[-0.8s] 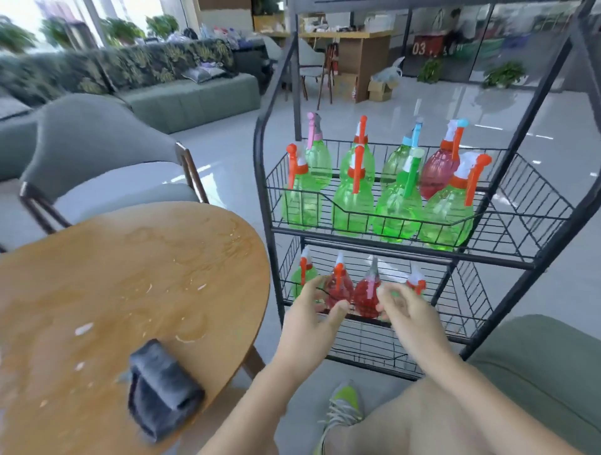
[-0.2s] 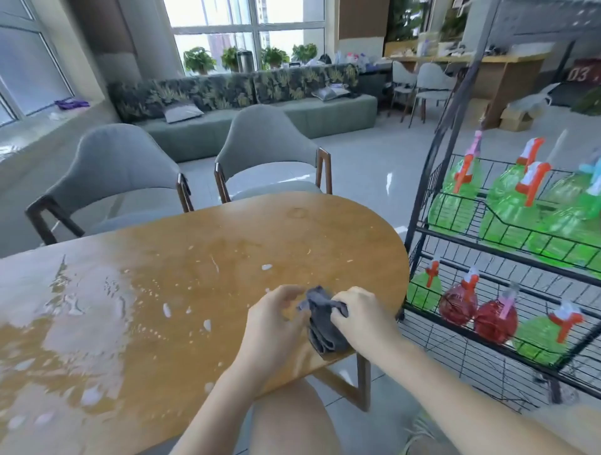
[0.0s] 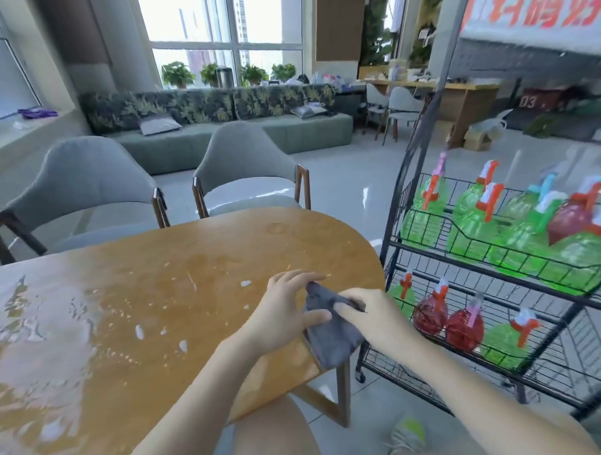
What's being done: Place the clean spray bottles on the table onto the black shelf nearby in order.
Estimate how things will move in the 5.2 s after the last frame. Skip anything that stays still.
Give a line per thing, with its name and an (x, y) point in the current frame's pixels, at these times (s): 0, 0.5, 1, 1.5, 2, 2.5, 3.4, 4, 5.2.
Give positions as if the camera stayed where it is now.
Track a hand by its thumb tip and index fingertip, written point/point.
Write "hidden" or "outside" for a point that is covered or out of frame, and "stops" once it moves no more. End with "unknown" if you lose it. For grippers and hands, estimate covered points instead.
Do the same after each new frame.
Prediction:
dark gray cloth: (332, 326) (595, 317) outside outside outside stops
left hand: (328, 310)/(325, 280) (577, 283)/(574, 286) outside outside (562, 219)/(529, 214) (553, 223)/(540, 238) (532, 152)/(530, 160) (503, 161)/(498, 162) (468, 219)/(468, 211)
right hand: (338, 304)/(329, 307) outside outside outside outside (599, 242)/outside outside (553, 160)/(574, 170) (540, 213)/(535, 224)

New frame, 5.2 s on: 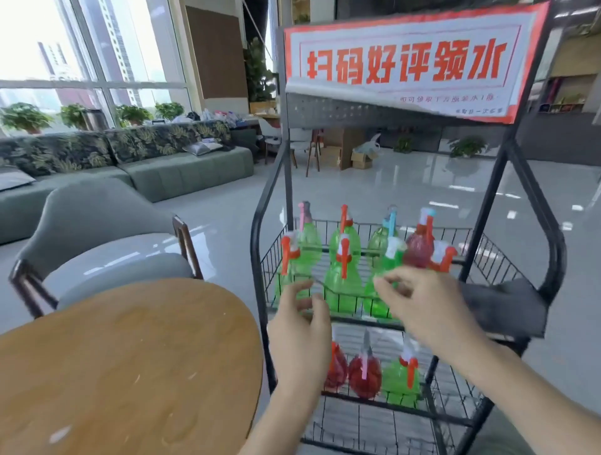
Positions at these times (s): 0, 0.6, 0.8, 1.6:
left hand: (315, 291)/(314, 282) (335, 384)/(325, 379) (360, 373)/(349, 375) (330, 370)/(326, 375)
right hand: (374, 279)/(373, 290) (393, 388)/(405, 407) (399, 385)/(419, 393) (400, 404)/(413, 426)

